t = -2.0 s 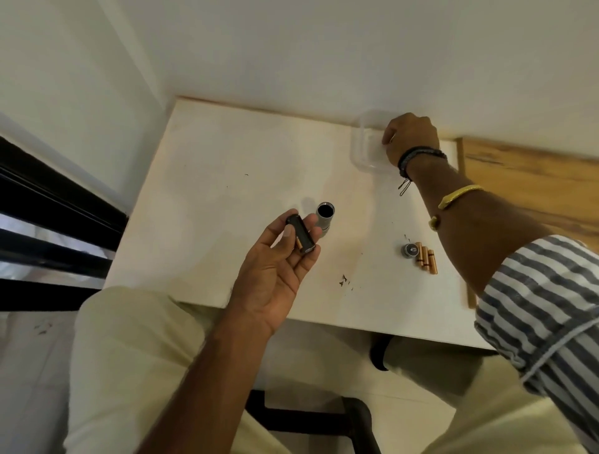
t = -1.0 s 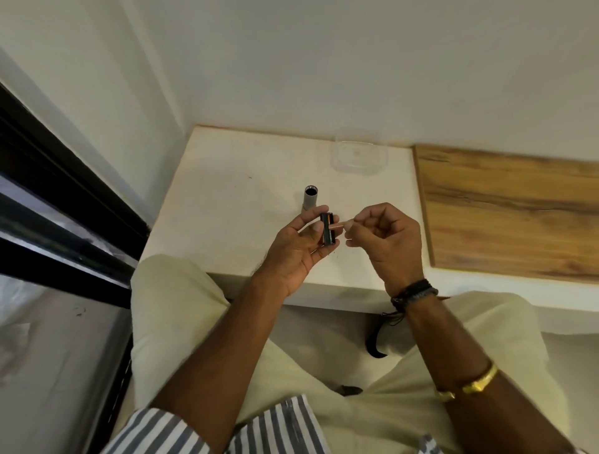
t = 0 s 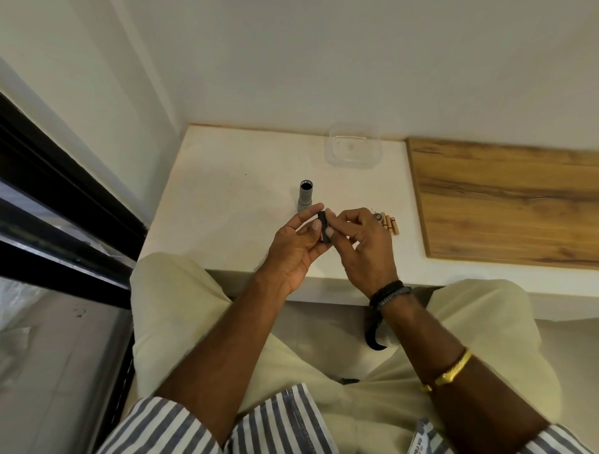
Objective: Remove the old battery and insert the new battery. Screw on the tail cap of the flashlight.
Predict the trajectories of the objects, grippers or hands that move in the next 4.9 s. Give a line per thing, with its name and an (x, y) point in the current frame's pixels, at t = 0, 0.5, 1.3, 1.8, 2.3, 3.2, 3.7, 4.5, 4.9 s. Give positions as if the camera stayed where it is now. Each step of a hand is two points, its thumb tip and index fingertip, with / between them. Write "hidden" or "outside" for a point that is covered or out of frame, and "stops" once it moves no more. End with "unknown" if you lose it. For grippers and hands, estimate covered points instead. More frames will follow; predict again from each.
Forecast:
silver flashlight body: (305, 195) (305, 195) (305, 195) (305, 195) (305, 194) (314, 231) (313, 232) (324, 229) (324, 233)
black battery holder: (324, 227) (326, 229) (332, 231) (336, 229) (341, 222) (343, 217) (336, 221) hidden hidden
left hand: (319, 224)/(323, 209) (320, 225)/(323, 213) (325, 229)/(327, 222) (314, 215)/(302, 208) (318, 199)/(308, 186) (324, 236)/(320, 220) (326, 237)/(315, 224) (330, 236)/(324, 229) (332, 239)/(327, 230)
right hand: (333, 228)/(328, 212) (327, 234)/(329, 212) (328, 239)/(335, 218) (339, 229)/(345, 216) (333, 239)/(344, 213) (354, 215)/(342, 210) (347, 222)/(345, 209) (376, 216)/(378, 214) (379, 218)/(381, 214)

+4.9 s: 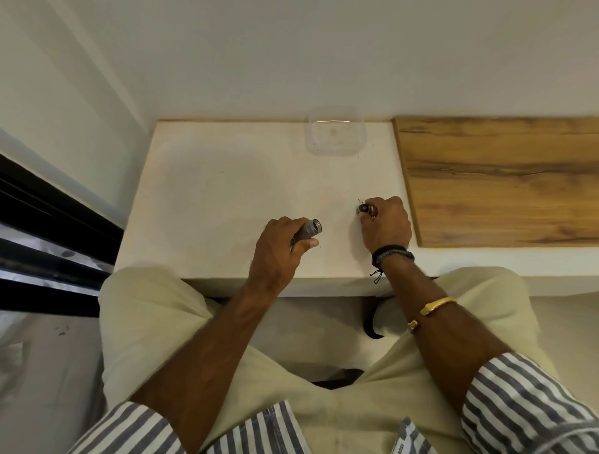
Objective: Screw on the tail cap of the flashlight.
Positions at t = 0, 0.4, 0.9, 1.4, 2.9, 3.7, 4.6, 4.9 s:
silver tail cap: (364, 208) (355, 204) (331, 219) (328, 228) stops
right hand: (365, 209)/(368, 204) (352, 203)/(360, 199) (326, 227)/(329, 209) (329, 232)/(323, 217) (330, 236)/(324, 222) (324, 222)/(333, 237) (323, 230)/(324, 216) (328, 223)/(330, 230)

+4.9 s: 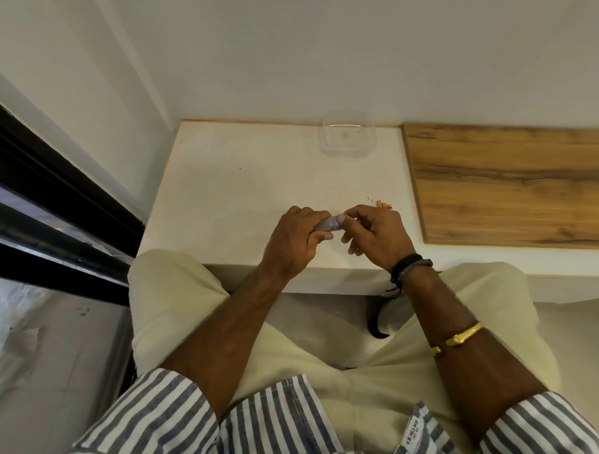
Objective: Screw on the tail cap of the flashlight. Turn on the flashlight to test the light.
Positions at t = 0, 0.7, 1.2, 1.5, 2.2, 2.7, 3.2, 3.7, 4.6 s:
silver flashlight body: (324, 225) (326, 226) (323, 223) (326, 225) (326, 223) (325, 225) (330, 230) (325, 221) (361, 222)
silver tail cap: (341, 221) (342, 224) (340, 219) (343, 223) (343, 222) (341, 222) (342, 217) (343, 211) (392, 215)
left hand: (328, 231)/(325, 219) (330, 234)/(326, 220) (328, 230)/(324, 216) (331, 232)/(328, 219) (328, 230)/(326, 217) (330, 231)/(327, 217) (335, 237)/(337, 223) (332, 227)/(327, 211) (261, 192)/(299, 200)
right hand: (341, 213)/(342, 222) (343, 212)/(347, 233) (340, 224)/(341, 213) (345, 206)/(349, 236) (341, 209)/(341, 221) (342, 210)/(351, 238) (348, 209)/(354, 234) (337, 211)/(333, 223) (389, 209)/(378, 208)

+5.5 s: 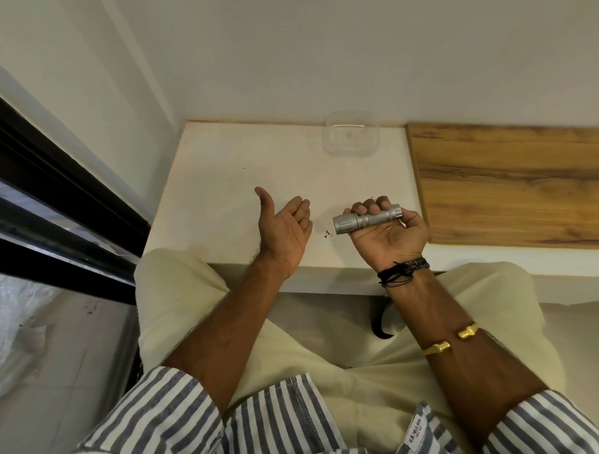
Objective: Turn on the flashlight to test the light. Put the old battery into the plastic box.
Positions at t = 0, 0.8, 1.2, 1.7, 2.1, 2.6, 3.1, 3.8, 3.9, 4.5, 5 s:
silver flashlight body: (365, 220) (361, 211) (373, 190) (378, 190) (378, 198) (378, 214) (375, 218) (347, 221) (343, 220) (300, 171) (290, 124)
silver tail cap: (396, 212) (392, 202) (383, 194) (395, 191) (408, 187) (409, 203) (407, 209) (354, 206) (349, 206) (299, 155) (291, 108)
left hand: (265, 191)/(303, 199) (263, 188)/(302, 197) (251, 189)/(286, 194) (250, 189)/(283, 193) (251, 188)/(287, 195) (272, 190)/(311, 202) (271, 192)/(309, 202) (324, 211)/(322, 199) (327, 209)/(323, 195) (302, 160)/(297, 148) (290, 114)/(287, 105)
right hand: (394, 209)/(383, 207) (359, 206)/(366, 192) (360, 194)/(371, 180) (370, 190)/(378, 180) (386, 186)/(387, 182) (408, 196)/(389, 199) (404, 205)/(390, 204) (339, 225)/(344, 202) (335, 225)/(345, 202) (301, 171)/(308, 163) (292, 125)/(296, 118)

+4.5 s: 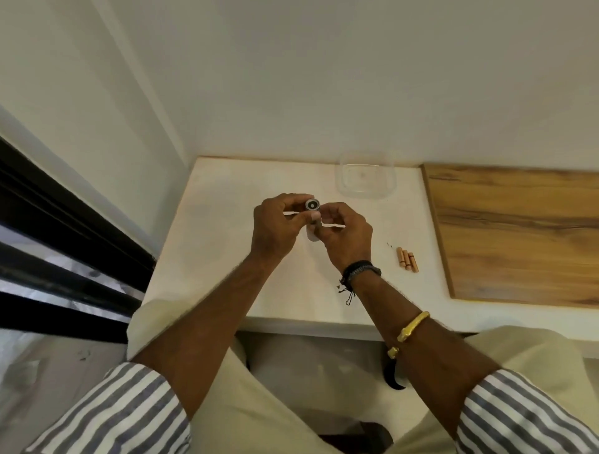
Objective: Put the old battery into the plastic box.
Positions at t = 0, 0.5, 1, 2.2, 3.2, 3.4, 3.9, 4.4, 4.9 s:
silver flashlight body: (314, 220) (303, 166) (305, 155) (304, 148) stops
silver tail cap: (313, 205) (305, 152) (306, 141) (304, 133) stops
pair of copper-colored batteries: (403, 257) (403, 257) (403, 257) (403, 257) (403, 257) (403, 256) (387, 266) (367, 252) (361, 177)
copper-colored battery: (413, 262) (413, 262) (413, 262) (413, 262) (413, 262) (415, 258) (400, 266) (391, 265) (379, 164)
left hand: (316, 210)/(311, 196) (304, 158)/(300, 148) (298, 149)/(299, 140) (297, 159)/(295, 156) (400, 254)/(399, 236) (401, 259)/(402, 246) (378, 262)/(385, 261) (360, 249)/(362, 249) (359, 175)/(358, 173)
right hand: (314, 219)/(322, 211) (305, 167)/(309, 160) (307, 157)/(310, 149) (324, 169)/(330, 158) (414, 255)/(424, 253) (407, 257)/(414, 255) (399, 267)/(404, 264) (394, 267)/(394, 266) (382, 168)/(380, 166)

